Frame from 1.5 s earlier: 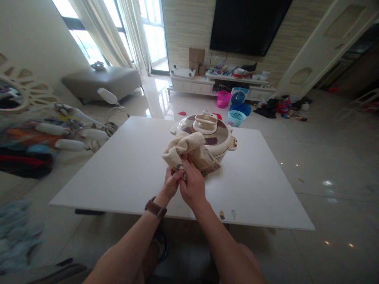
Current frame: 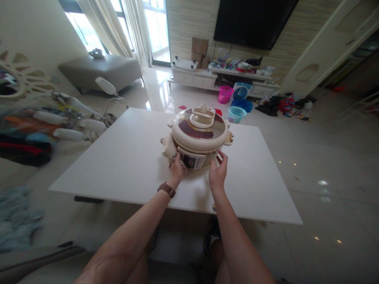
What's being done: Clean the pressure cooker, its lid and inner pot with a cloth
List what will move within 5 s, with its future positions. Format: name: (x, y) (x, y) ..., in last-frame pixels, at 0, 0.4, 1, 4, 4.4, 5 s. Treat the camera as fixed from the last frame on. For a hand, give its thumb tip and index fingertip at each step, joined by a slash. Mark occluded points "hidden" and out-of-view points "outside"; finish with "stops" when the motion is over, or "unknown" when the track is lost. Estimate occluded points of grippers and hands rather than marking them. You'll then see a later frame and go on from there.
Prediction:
beige patterned cloth: (172, 151) (177, 151) (187, 151) (178, 134) (175, 142) (172, 152)

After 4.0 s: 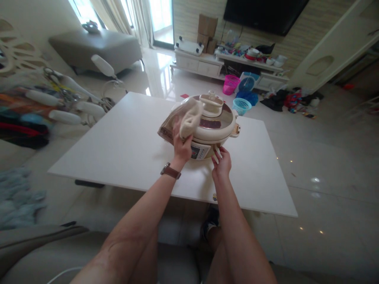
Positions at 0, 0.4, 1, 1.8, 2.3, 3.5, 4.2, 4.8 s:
beige patterned cloth: (182, 122) (179, 131) (175, 141) (181, 148) hidden (176, 143) (171, 142) (181, 161)
right hand: (222, 152)/(221, 148) (220, 152)/(220, 147) (220, 152)/(220, 148) (220, 153)/(220, 148) (220, 153)/(219, 148) (215, 154)/(215, 151) (226, 151)/(228, 149) (204, 153)/(195, 156)

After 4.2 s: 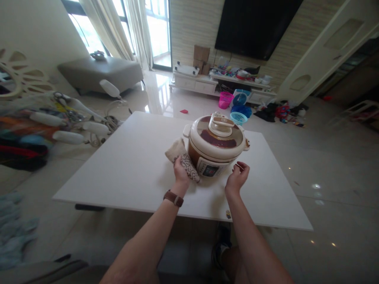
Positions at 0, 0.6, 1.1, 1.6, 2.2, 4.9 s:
beige patterned cloth: (182, 159) (196, 178) (247, 169) (225, 147) hidden (232, 171)
left hand: (180, 155)/(183, 153) (180, 159)/(190, 159) (198, 158)/(204, 170) (198, 156)/(202, 161) (185, 155)/(189, 158) unknown
right hand: (236, 166)/(238, 164) (218, 170)/(209, 172) (253, 176)/(250, 168) (225, 165)/(219, 146) unknown

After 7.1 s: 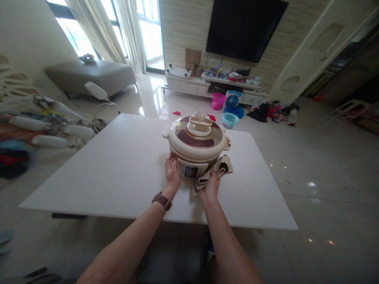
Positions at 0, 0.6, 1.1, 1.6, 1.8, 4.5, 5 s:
beige patterned cloth: hidden (215, 171) (218, 170) (220, 164) (221, 162) (223, 164) (220, 167)

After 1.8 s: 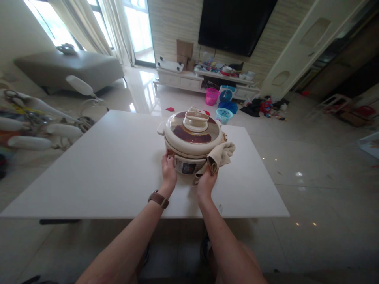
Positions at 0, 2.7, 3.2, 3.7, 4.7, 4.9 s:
right hand: (209, 164)/(212, 159) (212, 162)/(214, 157) (212, 163)/(212, 159) (214, 162)/(212, 158) stops

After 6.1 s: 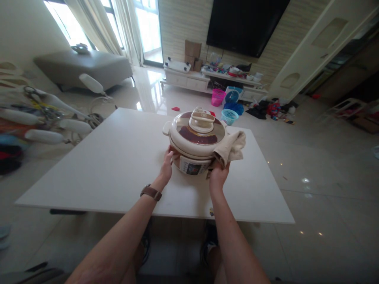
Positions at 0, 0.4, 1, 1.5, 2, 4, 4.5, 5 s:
beige patterned cloth: (229, 150) (225, 160) (222, 163) (222, 163) (222, 164) hidden (209, 174) (207, 178)
right hand: (218, 159)/(224, 152) (218, 161)/(219, 157) stops

